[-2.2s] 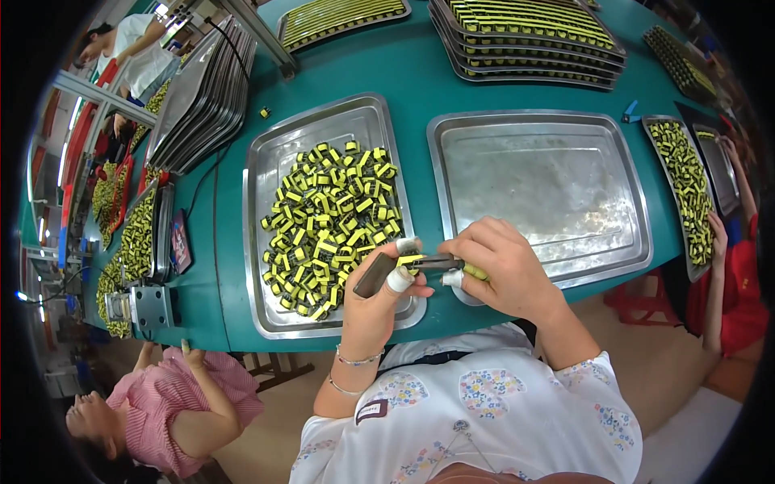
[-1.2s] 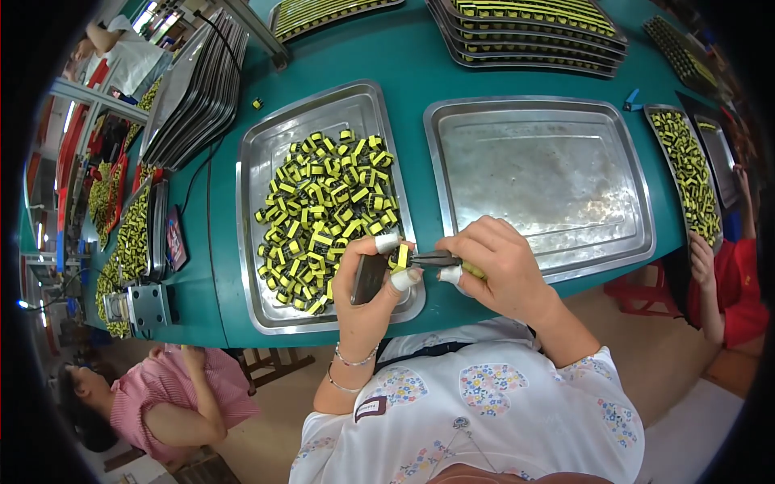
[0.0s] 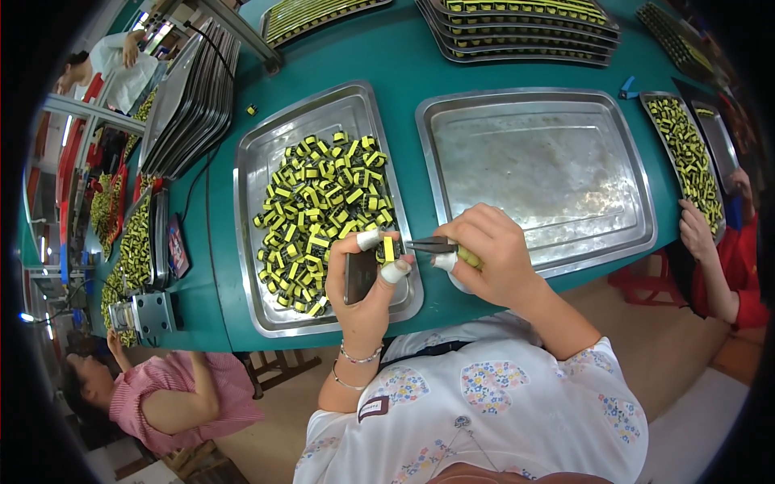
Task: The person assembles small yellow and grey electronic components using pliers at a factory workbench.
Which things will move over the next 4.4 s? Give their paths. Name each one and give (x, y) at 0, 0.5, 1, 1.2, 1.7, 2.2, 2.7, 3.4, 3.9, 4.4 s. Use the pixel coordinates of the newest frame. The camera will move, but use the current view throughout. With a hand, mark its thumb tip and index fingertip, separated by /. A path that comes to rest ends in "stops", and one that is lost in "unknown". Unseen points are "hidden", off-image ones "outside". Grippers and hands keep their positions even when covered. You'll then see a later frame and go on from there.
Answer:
yellow-handled pliers: (449, 248) (441, 252) (447, 247) (445, 248) (449, 253) (446, 252) (448, 256) (485, 196) (485, 204) (466, 239)
dark square metal plate: (360, 276) (363, 282) (356, 267) (363, 268) (369, 268) (367, 275) (371, 281) (410, 216) (411, 228) (404, 235)
small yellow and grey component: (390, 249) (391, 253) (389, 248) (394, 250) (402, 251) (394, 250) (398, 253) (455, 204) (456, 214) (433, 236)
left hand: (405, 263)/(374, 240) (405, 264)/(375, 240) (372, 248)/(394, 227) (382, 249)/(401, 229) (393, 255)/(400, 230) (406, 261)/(386, 234) (410, 266)/(384, 240) (439, 202)/(436, 176) (436, 211)/(433, 192) (334, 228)/(395, 163)
right hand: (458, 258)/(445, 238) (453, 260)/(442, 240) (448, 262)/(444, 241) (453, 264)/(441, 242) (465, 257)/(447, 240) (458, 260)/(445, 240) (456, 265)/(447, 247) (467, 217)/(450, 194) (463, 226)/(448, 203) (453, 254)/(435, 221)

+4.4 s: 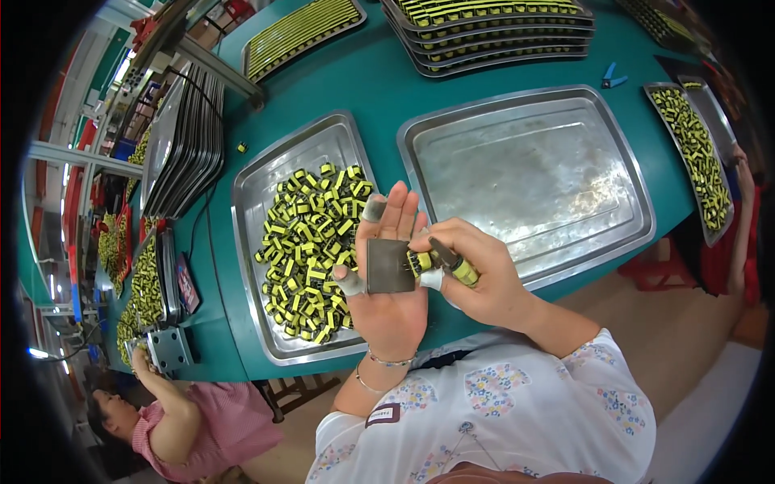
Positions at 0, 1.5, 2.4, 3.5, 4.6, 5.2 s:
yellow-handled pliers: (453, 261) (448, 281) (440, 304) (427, 130) (482, 174) (434, 274)
dark square metal plate: (389, 266) (399, 289) (394, 295) hidden (309, 289) (342, 299)
small yellow and grey component: (420, 261) (413, 285) (412, 300) (425, 140) (420, 134) (420, 134)
small yellow and grey component: hidden hidden hidden hidden (335, 261) (375, 277)
left hand: (321, 268)/(376, 195) (352, 323)/(386, 210) (341, 283)/(410, 228) (356, 249)/(358, 232) (329, 274)/(329, 237) (359, 290)/(366, 255)
right hand: (442, 276)/(419, 248) (435, 291)/(421, 271) (438, 303)/(412, 290) (436, 141)/(424, 122) (476, 196)/(474, 190) (444, 287)/(429, 267)

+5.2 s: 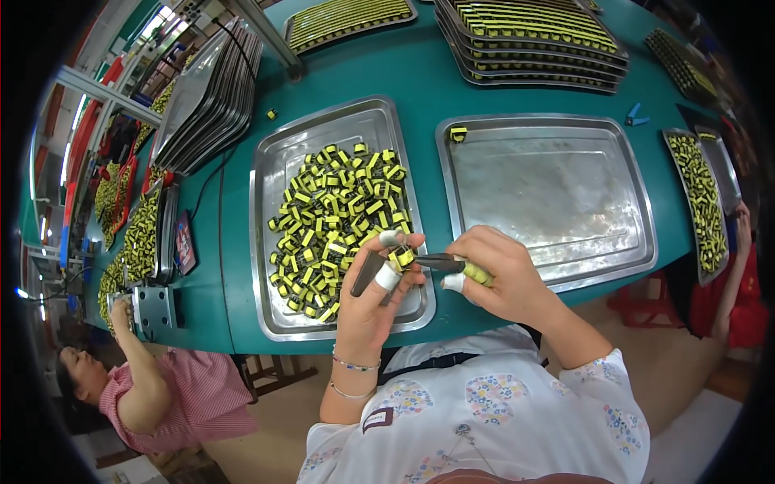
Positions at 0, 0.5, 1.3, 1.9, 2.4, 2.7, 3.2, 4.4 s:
dark square metal plate: (366, 275) (371, 283) (382, 288) (377, 287) (375, 290) (377, 297) (378, 299) (376, 283)
small yellow and grey component: (403, 258) (406, 263) (417, 281) (407, 268) (403, 266) (407, 270) stops
left hand: (388, 267)/(395, 235) (398, 270)/(403, 236) (416, 287)/(419, 262) (420, 281)/(401, 254) (417, 279)/(391, 254) (421, 284)/(393, 259) (422, 283)/(394, 261) (402, 269)/(414, 250)
right hand: (466, 280)/(455, 256) (465, 282)/(453, 262) (466, 284)/(464, 271) (466, 282)/(451, 259) (465, 280)/(461, 260) stops

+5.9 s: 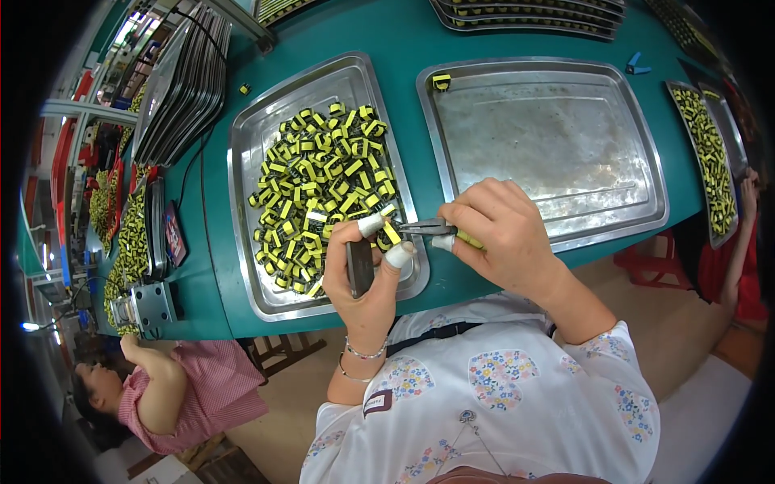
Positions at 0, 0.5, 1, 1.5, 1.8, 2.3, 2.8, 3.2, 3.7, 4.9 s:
yellow-handled pliers: (446, 230) (466, 201) (455, 211) (440, 223) (445, 222) (438, 242) (439, 245) (444, 249) (435, 260) (529, 95)
dark square metal plate: (360, 266) (359, 264) (359, 263) (365, 260) (350, 249) (369, 253) (383, 260) (393, 259) (385, 248) hidden
small yellow and grey component: (389, 236) (389, 234) (390, 234) (408, 241) (418, 234) (399, 245) (404, 255) (410, 258) (403, 253) (505, 100)
left hand: (409, 244)/(374, 225) (408, 243)/(375, 224) (403, 243)/(373, 223) (386, 232)/(389, 204) (311, 246)/(344, 199) (289, 273)/(345, 174) (313, 294)/(352, 174) (339, 295)/(370, 180) (320, 249)/(386, 181) (372, 242)/(378, 209)
right hand: (462, 239)/(451, 218) (477, 213)/(468, 188) (465, 228)/(454, 203) (422, 250)/(405, 227) (423, 255)/(412, 225) (413, 257)/(401, 229) (430, 265)/(410, 238) (432, 270)/(413, 247) (435, 262)/(405, 242) (527, 113)/(512, 91)

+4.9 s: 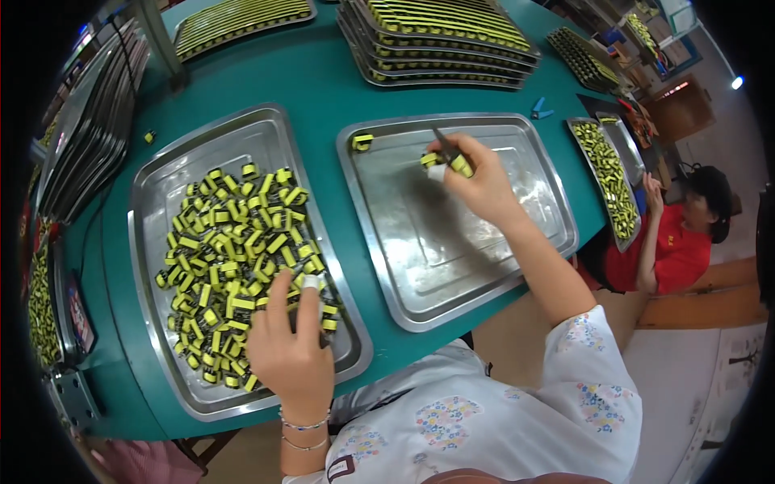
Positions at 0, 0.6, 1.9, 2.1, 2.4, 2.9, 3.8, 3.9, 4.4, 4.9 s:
yellow-handled pliers: (451, 152) (395, 131) (644, 382) (676, 447) (669, 452) (644, 297) (456, 280) (451, 283) (434, 290) (412, 293)
dark square metal plate: hidden hidden (290, 346) (293, 335) (292, 332) (311, 372) (314, 369) (314, 368) (315, 367) (267, 359)
small yellow and grey component: (431, 161) (384, 140) (380, 135) stops
small yellow and grey component: hidden hidden hidden hidden hidden hidden (326, 304) (326, 306) (317, 317) (294, 328)
left hand: (303, 322)/(307, 286) (335, 328)/(340, 305) (274, 328)/(280, 304) (282, 315)/(287, 292) (278, 315)/(286, 292) (302, 340)/(316, 317) (342, 340)/(345, 327) (342, 343)/(346, 329) (324, 346)/(325, 334) (277, 351)/(285, 299)
right hand: (447, 170)/(434, 149) (398, 144)/(389, 122) unknown

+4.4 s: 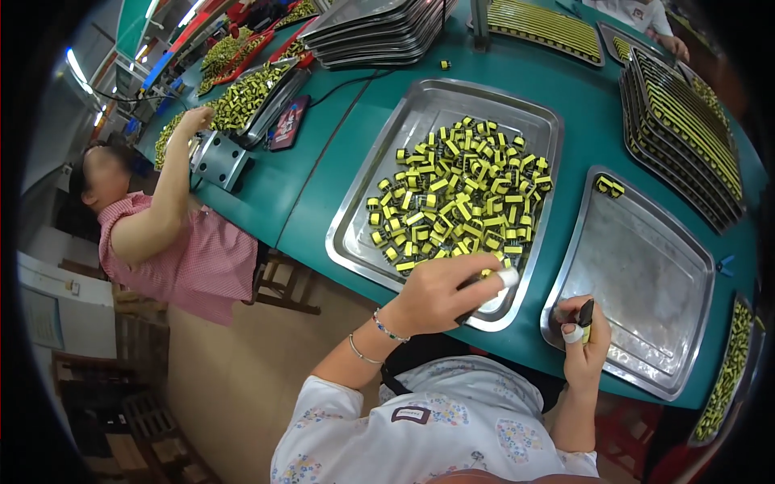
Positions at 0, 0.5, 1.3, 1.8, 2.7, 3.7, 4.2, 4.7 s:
yellow-handled pliers: (582, 321) (570, 309) (539, 292) (534, 303) (528, 298) (527, 294) (542, 278) (549, 280)
dark square metal plate: (467, 296) (451, 256) (456, 262) (462, 274) (456, 274) (459, 279) (473, 265) (457, 259)
small yellow and grey component: (504, 265) (489, 254) (494, 268) (496, 285) (492, 271) (493, 270) (511, 277) (520, 281)
left hand: (484, 291)/(501, 278) (471, 253)/(495, 235) (486, 264)/(499, 249) (492, 285)/(502, 266) (498, 290)/(488, 253) (504, 289)/(486, 251) (503, 262)/(506, 241) (429, 234)/(470, 218)
right hand: (562, 321)/(565, 313) (559, 310)/(554, 302) (541, 308)/(543, 281) (540, 314)/(541, 290) (528, 309)/(535, 284) (527, 307)/(537, 286) (521, 292)/(521, 269) (516, 296)/(520, 269)

